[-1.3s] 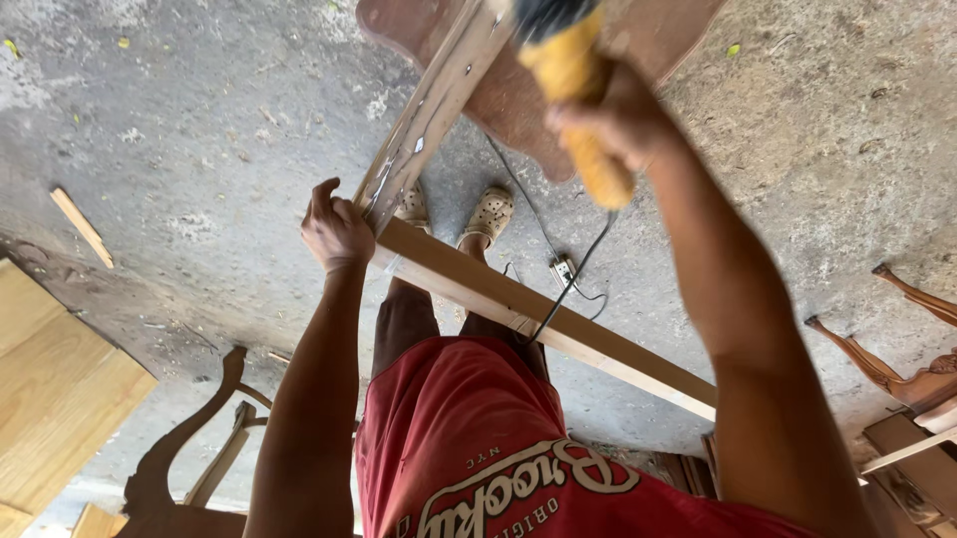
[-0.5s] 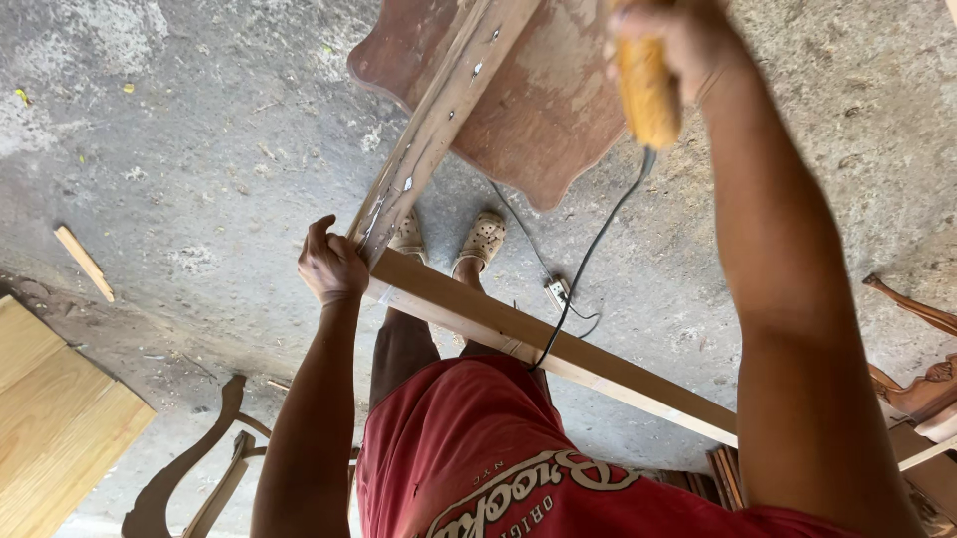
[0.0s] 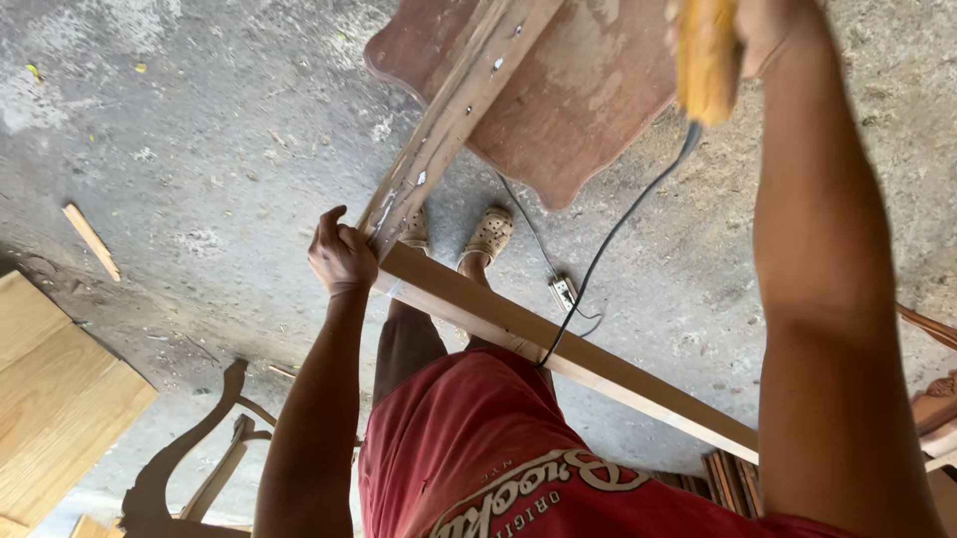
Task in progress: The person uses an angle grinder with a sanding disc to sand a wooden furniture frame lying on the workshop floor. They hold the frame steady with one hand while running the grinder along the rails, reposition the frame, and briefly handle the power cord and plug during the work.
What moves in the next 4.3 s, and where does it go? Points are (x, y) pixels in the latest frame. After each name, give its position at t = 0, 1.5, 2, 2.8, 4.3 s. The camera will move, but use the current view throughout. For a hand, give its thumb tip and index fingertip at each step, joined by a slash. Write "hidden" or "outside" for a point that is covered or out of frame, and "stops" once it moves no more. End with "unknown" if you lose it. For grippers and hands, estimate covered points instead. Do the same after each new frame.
yellow corded angle grinder: (707, 22) (576, 165) (559, 207) (597, 192) (599, 282)
left hand: (339, 225)/(344, 207) (373, 243)/(379, 223) (357, 291)/(369, 293) (382, 296)/(382, 289) (487, 295)/(474, 235)
right hand: (665, 18)/(666, 4) (554, 207)/(554, 185) (553, 248)/(549, 224) (580, 220)/(598, 202) (605, 301)/(572, 286)

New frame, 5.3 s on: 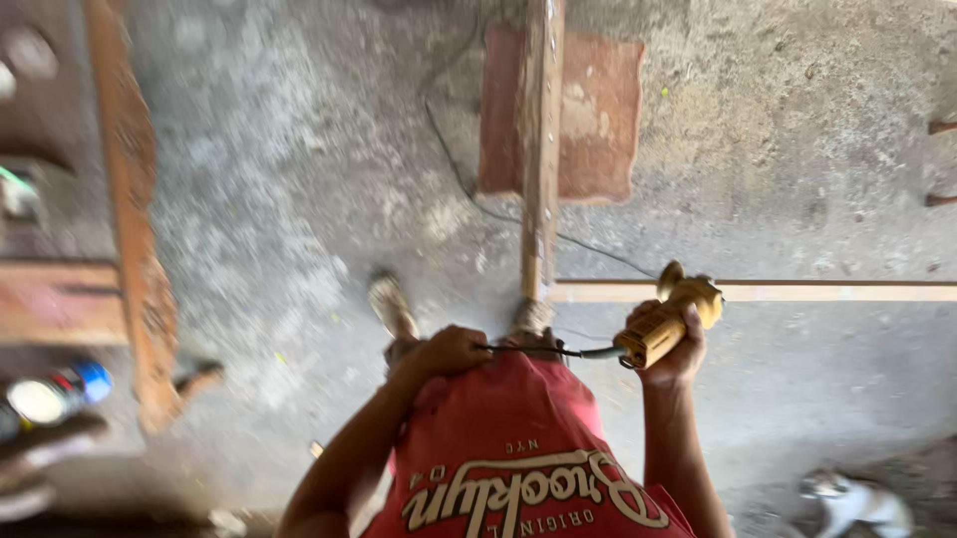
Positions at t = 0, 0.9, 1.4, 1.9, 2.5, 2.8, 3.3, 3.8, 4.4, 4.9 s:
yellow corded angle grinder: (673, 317) (568, 190) (582, 91) outside (511, 1) (523, 61) outside outside outside outside
left hand: (489, 357)/(482, 351) (501, 265)/(546, 237) (503, 140)/(545, 121) (473, 39)/(506, 19) (492, 1)/(481, 38) (519, 44)/(502, 85) outside/(495, 24) outside/(499, 23) outside/(514, 40) outside/(528, 22)
right hand: (692, 309)/(661, 298) (556, 198)/(541, 195) (564, 91)/(556, 97) outside outside (494, 42)/(501, 54) outside outside outside outside

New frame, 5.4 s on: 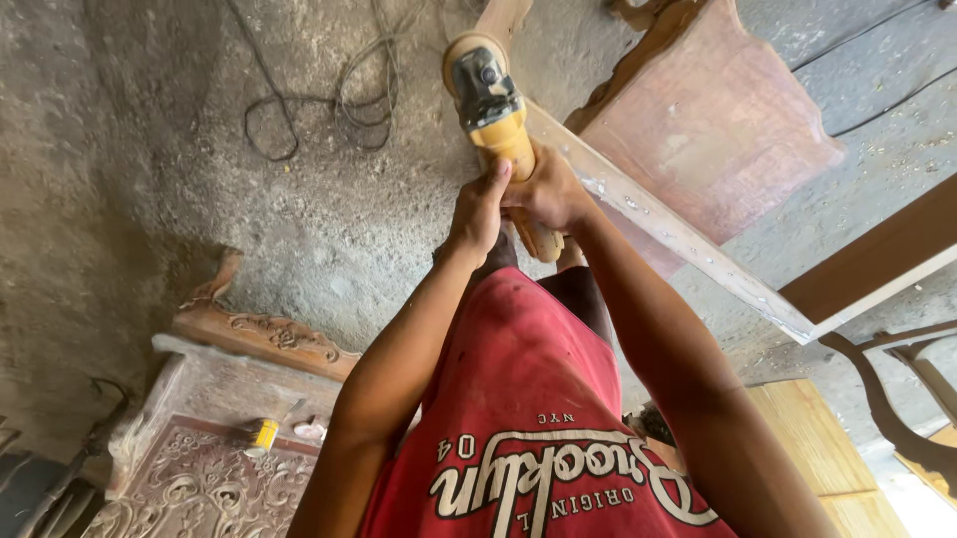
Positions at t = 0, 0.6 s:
yellow corded angle grinder: (504, 145) (490, 164)
left hand: (510, 151)/(526, 158) (490, 182)/(513, 188)
right hand: (500, 190)/(499, 148) (485, 215)/(491, 175)

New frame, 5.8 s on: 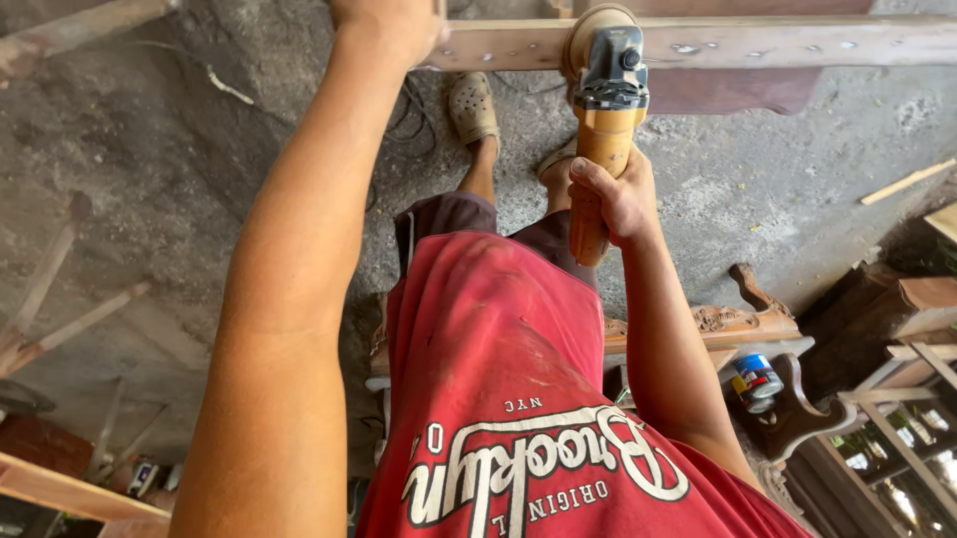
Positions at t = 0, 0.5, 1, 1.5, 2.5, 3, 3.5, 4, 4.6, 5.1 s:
yellow corded angle grinder: (604, 134) (735, 141) (902, 139) (913, 150) (719, 156) (565, 125) (687, 135) outside (777, 158) (942, 155)
left hand: (440, 18)/(417, 9) (424, 64)/outside (364, 72)/outside outside outside (415, 3)/outside (437, 11)/outside (559, 101)/(553, 50) (568, 83)/(536, 30) (577, 56)/(565, 16)
right hand: (578, 162)/(588, 150) (709, 160)/(711, 154) (877, 151)/(864, 149) (895, 157)/(882, 162) (708, 192)/(698, 182) (568, 164)/(563, 153) (680, 155)/(676, 165) outside/(924, 145) (757, 196)/(754, 169) (932, 154)/(908, 152)

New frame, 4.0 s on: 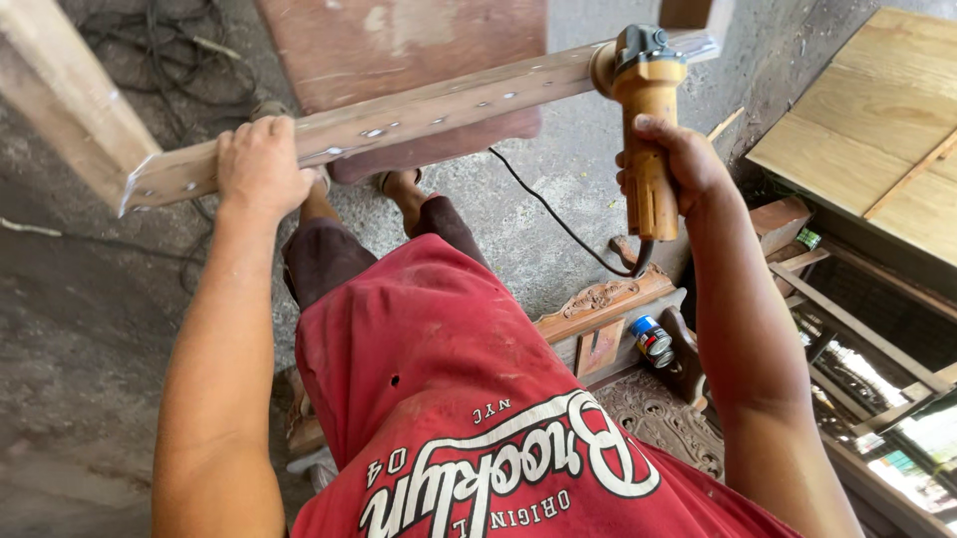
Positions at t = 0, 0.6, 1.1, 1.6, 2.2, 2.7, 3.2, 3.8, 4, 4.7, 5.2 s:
yellow corded angle grinder: (648, 123) (521, 178) (661, 138) (614, 210) (561, 303) (543, 341) (666, 315) (832, 212) (886, 158) outside outside
left hand: (317, 173)/(289, 129) (314, 156)/(268, 113) (310, 131)/(281, 99) (581, 310)/(604, 302) (518, 413)/(531, 360) (322, 379)/(317, 343) (421, 307)/(409, 276) (762, 260)/(798, 220) (797, 237)/(854, 222) (694, 60)/(665, 4) (558, 115)/(511, 87)
right hand: (642, 121)/(630, 138) (512, 217)/(510, 190) (650, 140)/(638, 140) (604, 213)/(572, 200) (574, 260)/(533, 248) (573, 338)/(535, 322) (689, 316)/(670, 292) (817, 232)/(807, 206) (855, 178)/(833, 152) outside outside

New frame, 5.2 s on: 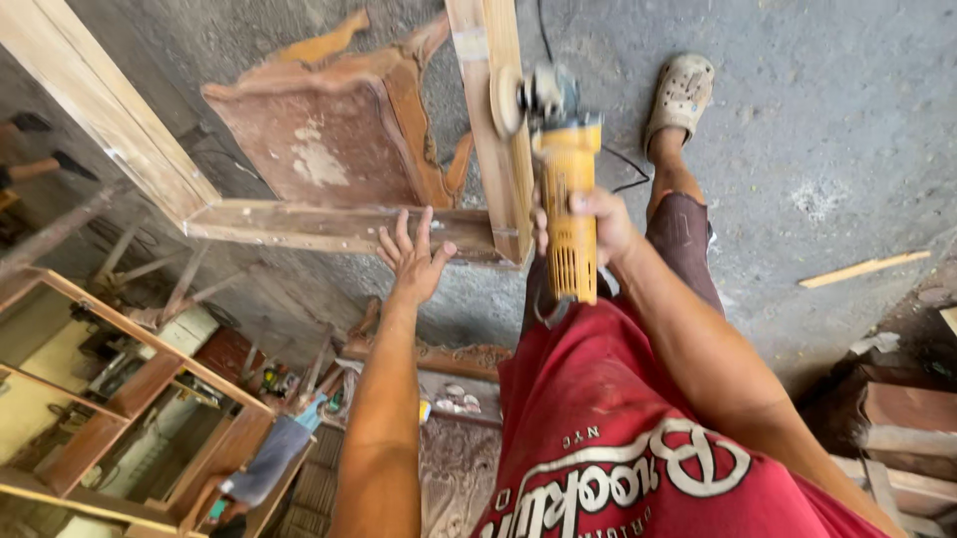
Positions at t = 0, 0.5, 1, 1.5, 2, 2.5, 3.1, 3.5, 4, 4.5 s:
yellow corded angle grinder: (565, 182) (566, 199) (564, 199) (564, 187) (573, 212) (576, 225) (596, 260) (704, 278) (611, 381) (716, 418)
left hand: (454, 246)/(428, 211) (457, 246)/(431, 211) (458, 245)/(431, 209) (460, 242)/(435, 205) (464, 234)/(439, 196) (470, 229)/(442, 190) (469, 222)/(441, 180) (578, 385)/(567, 367) (603, 455)/(609, 460) (566, 400)/(569, 370)
right hand: (579, 206)/(537, 199) (580, 220)/(538, 213) (575, 223)/(536, 214) (577, 205)/(537, 197) (585, 232)/(547, 221) (587, 241)/(560, 202) (608, 282)/(573, 262) (720, 293)/(684, 255) (653, 375)/(623, 329) (746, 444)/(697, 380)

